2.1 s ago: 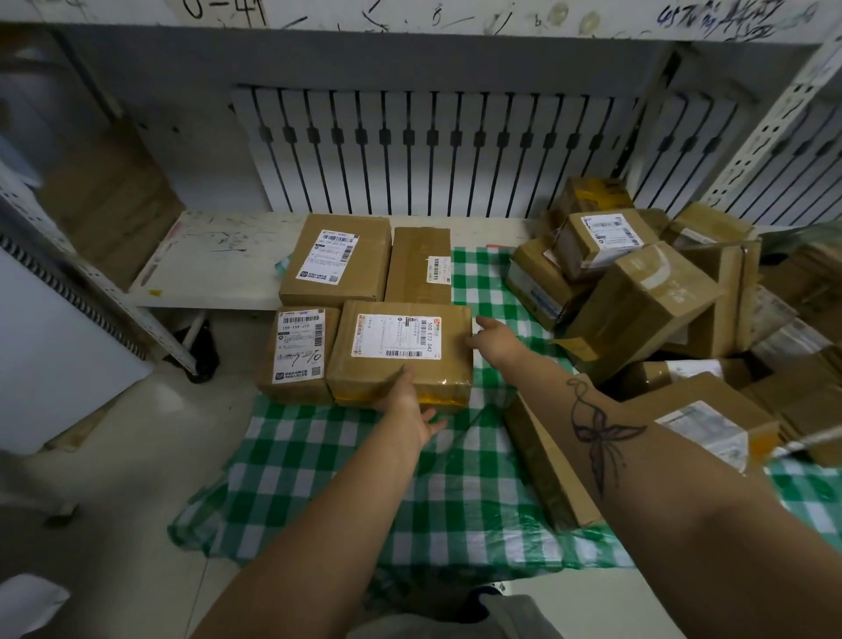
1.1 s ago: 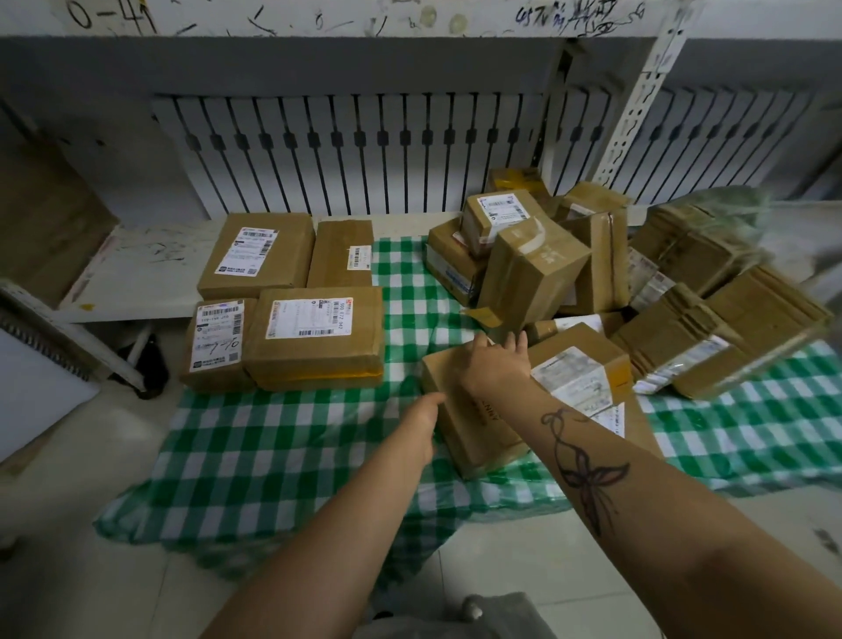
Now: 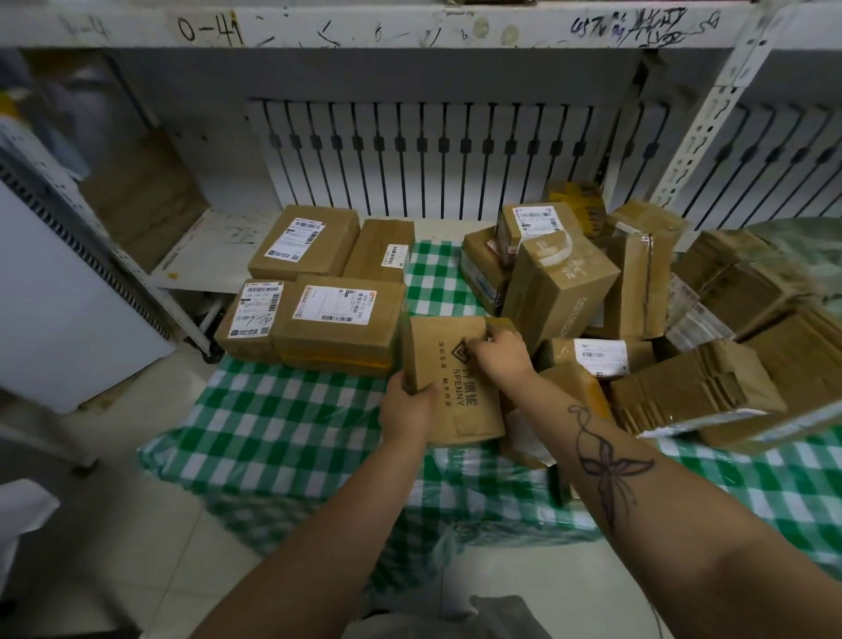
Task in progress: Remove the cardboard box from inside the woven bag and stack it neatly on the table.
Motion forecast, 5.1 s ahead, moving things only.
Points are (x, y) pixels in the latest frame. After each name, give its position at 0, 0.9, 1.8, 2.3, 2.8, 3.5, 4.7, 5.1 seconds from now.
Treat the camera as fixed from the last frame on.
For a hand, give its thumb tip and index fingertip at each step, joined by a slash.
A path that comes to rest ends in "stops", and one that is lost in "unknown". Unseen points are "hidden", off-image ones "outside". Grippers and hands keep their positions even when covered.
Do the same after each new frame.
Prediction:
cardboard box printed SPENNY: (454, 378) (432, 342) (417, 345) (362, 354) (260, 386) (255, 386) (240, 385) (240, 385)
small cardboard box with orange tape: (559, 402) (559, 402) (559, 402) (559, 402) (559, 402) (559, 402) (502, 432) (520, 413)
left hand: (438, 379)/(416, 372) (388, 339)/(378, 327) (338, 316)/(365, 333) (321, 350)/(323, 354) (231, 390)/(241, 391) (212, 391)/(230, 402) (474, 402)/(468, 404) (499, 392)/(511, 401)
right hand: (463, 336)/(470, 341) (475, 297)/(456, 317) (428, 315)/(428, 316) (354, 311)/(356, 303) (296, 357)/(299, 368) (281, 384)/(283, 374) (491, 351)/(481, 342) (497, 373)/(552, 358)

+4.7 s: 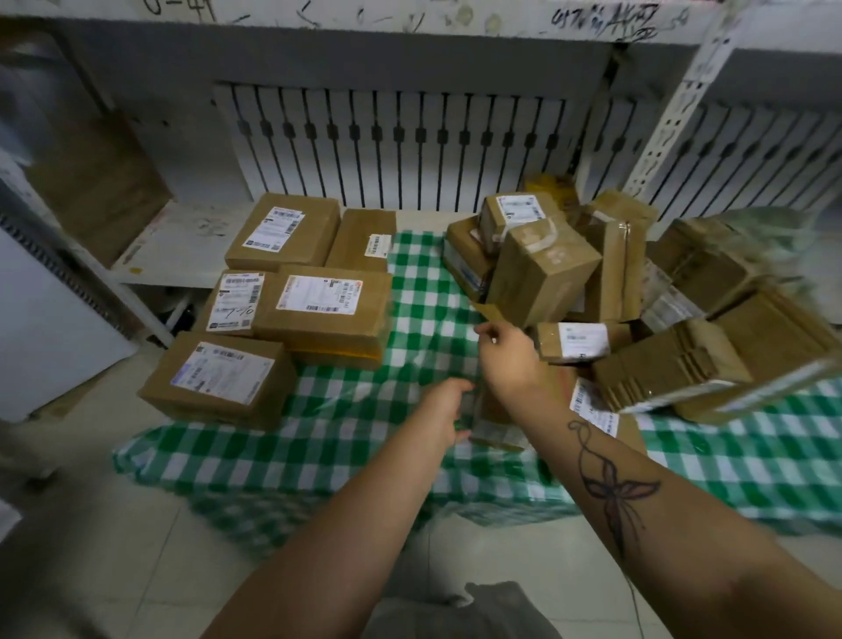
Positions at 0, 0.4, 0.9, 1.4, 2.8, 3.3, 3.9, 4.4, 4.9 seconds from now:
small cardboard box with orange tape: (500, 415) (520, 396) (414, 378) (348, 378) (326, 376) stops
flat cardboard box with ribbed side and large label: (671, 365) (671, 365) (671, 365) (671, 365) (671, 365) (671, 365) (647, 356) (596, 345) (550, 371)
large cardboard box with handwritten sticker: (766, 353) (766, 353) (766, 353) (766, 353) (766, 353) (766, 353) (766, 353) (766, 353) (743, 377)
left hand: (473, 386)/(465, 389) (498, 375)/(510, 384) (383, 359)/(394, 373) (318, 363)/(326, 384) (449, 371)/(450, 381) (563, 380)/(570, 377) (680, 400)/(624, 316) (605, 346)/(591, 340) (542, 365)/(554, 373)
right hand: (489, 336)/(478, 327) (495, 357)/(544, 343) (439, 339)/(430, 355) (382, 341)/(367, 386) (464, 372)/(459, 373) (590, 330)/(577, 320) (731, 331)/(738, 303) (668, 318)/(683, 316) (672, 360)/(707, 342)

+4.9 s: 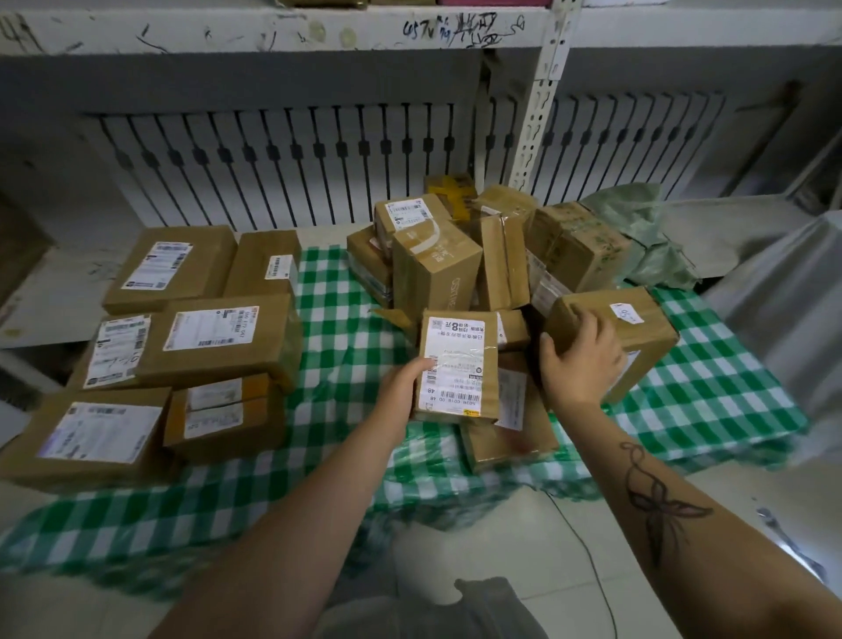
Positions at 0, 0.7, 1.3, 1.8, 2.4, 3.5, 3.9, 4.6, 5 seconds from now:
flat cardboard box with ribbed side and large label: (458, 365) (410, 366) (349, 429) (378, 430) (343, 461) (247, 478) (240, 468) (197, 494) (197, 494)
large cardboard box with handwritten sticker: (616, 340) (596, 349) stops
left hand: (432, 362)/(445, 368) (380, 368)/(392, 372) (297, 417)/(310, 438) (321, 416)/(331, 436) (291, 475)/(295, 485) (176, 489)/(147, 527) (226, 448)/(131, 478) (366, 325)/(357, 323) (367, 256)/(365, 254)
right hand: (546, 336)/(574, 315) (413, 383)/(431, 346) (344, 451)/(355, 431) (393, 427)/(386, 427) (354, 441)/(357, 450) (261, 456)/(275, 455) (300, 418)/(302, 426) (391, 313)/(381, 308) (409, 221)/(402, 215)

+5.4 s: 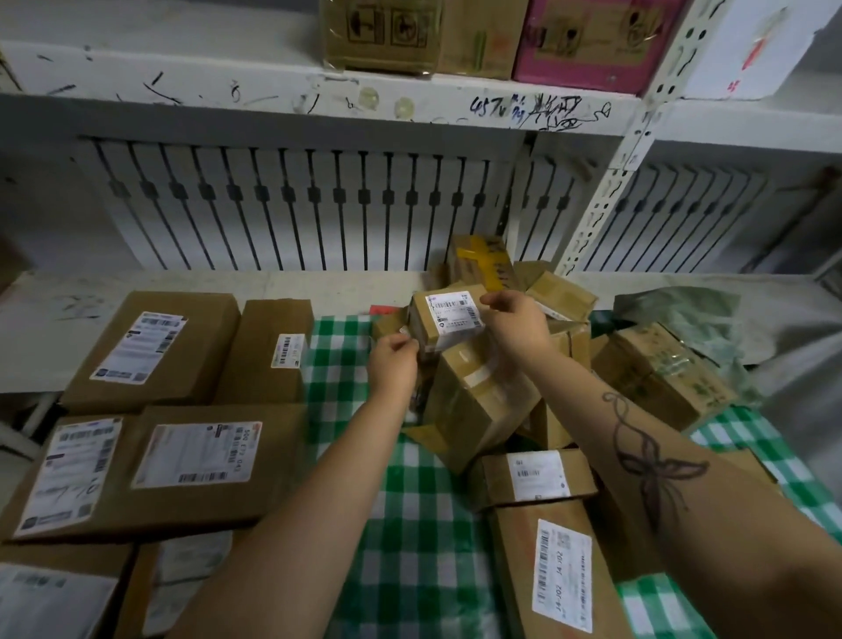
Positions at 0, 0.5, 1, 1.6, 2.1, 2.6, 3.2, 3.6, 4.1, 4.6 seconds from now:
small cardboard box with white label: (449, 318) (451, 317) (427, 294) (340, 309) (331, 337) (329, 344) stops
cardboard box with blue and white tape: (391, 329) (391, 329) (391, 329) (391, 329) (391, 329) (423, 346) (419, 339) (436, 329) (429, 325) (414, 314)
left hand: (411, 339)/(411, 333) (435, 307)/(433, 303) (414, 310)/(374, 290) (350, 321)/(350, 326) (349, 338)/(352, 347) (371, 346)/(388, 353) (439, 346)/(433, 364) (456, 336)/(423, 352) (441, 340)/(439, 351) (426, 322)/(398, 336)
right hand: (486, 307)/(481, 293) (479, 289)/(486, 292) (457, 277)/(458, 263) (388, 298)/(388, 288) (355, 314)/(354, 313) (412, 295)/(417, 299) (444, 305)/(454, 309) (455, 303)/(488, 288) (469, 302)/(478, 304) (470, 287)/(485, 278)

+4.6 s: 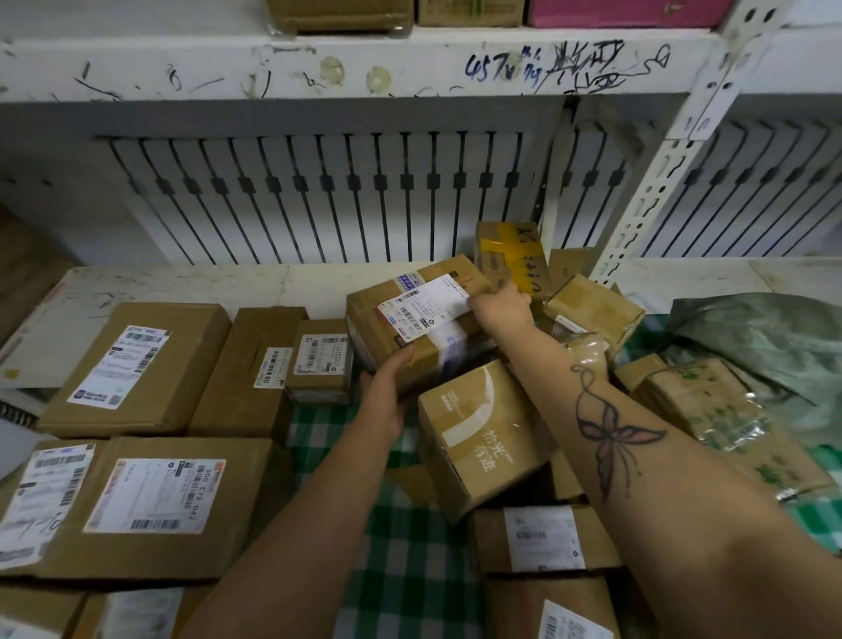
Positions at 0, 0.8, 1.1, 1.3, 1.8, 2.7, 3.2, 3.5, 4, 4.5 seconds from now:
cardboard box with blue and white tape: (424, 320) (407, 302) (403, 303) (395, 303) (380, 293) (305, 312) (299, 388) (294, 467) (335, 505) (335, 494)
narrow cardboard box with clear-taped seam: (568, 422) (548, 382) (530, 349) (527, 349) (527, 355) (550, 376) stops
left hand: (417, 346)/(393, 355) (399, 340)/(368, 348) (397, 340)/(370, 347) (390, 341)/(361, 351) (377, 341)/(344, 349) (154, 361)/(215, 356) (280, 458)/(254, 415) (226, 548)/(237, 498) (255, 552)/(262, 512) (280, 543)/(272, 495)
right hand: (476, 300)/(499, 286) (500, 327)/(507, 321) (503, 346)/(512, 357) (503, 357)/(533, 338) (490, 318)/(491, 324) (357, 249)/(414, 233) (389, 360)/(398, 367) (314, 497)/(310, 504) (341, 535)/(346, 532) (339, 521)/(349, 508)

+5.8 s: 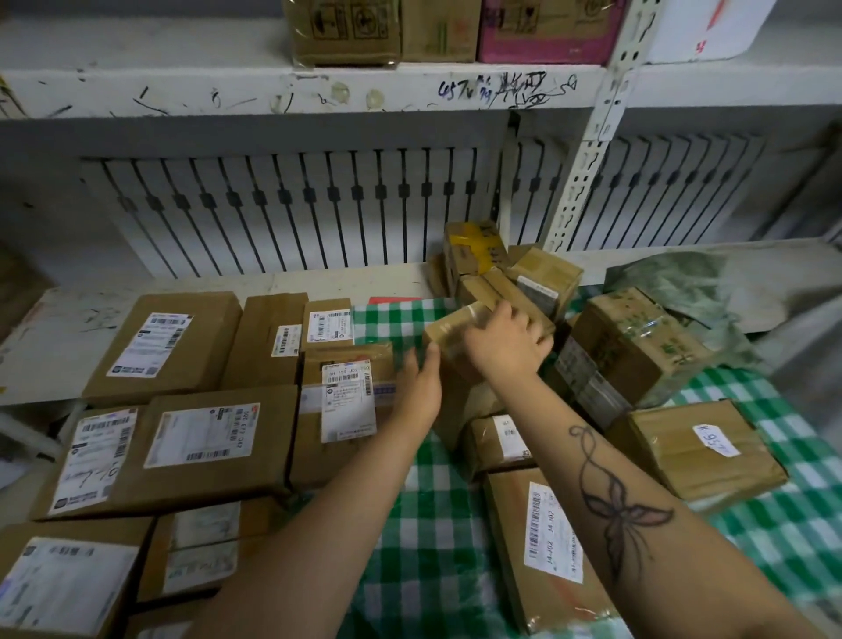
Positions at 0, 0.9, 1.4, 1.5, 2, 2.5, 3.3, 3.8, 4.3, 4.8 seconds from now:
long OSTTREE cardboard box with white swoosh: (467, 369) (423, 336) (415, 334) (423, 346) (466, 430) (486, 556) (358, 588) (370, 604) outside (318, 620)
left hand: (433, 341)/(421, 339) (349, 307)/(404, 321) (336, 352)/(378, 333) (343, 368)/(379, 348) (445, 446)/(450, 439) (432, 539)/(447, 515) (299, 573)/(336, 553) (347, 577)/(338, 537) (313, 586)/(331, 594) (293, 596)/(301, 562)
right hand: (470, 321)/(503, 304) (445, 302)/(449, 298) (458, 313)/(454, 338) (457, 316)/(443, 331) (522, 366)/(498, 383) (496, 478)/(499, 456) (411, 486)/(406, 512) (397, 499)/(383, 526) (344, 568)/(359, 561) (357, 573)/(354, 548)

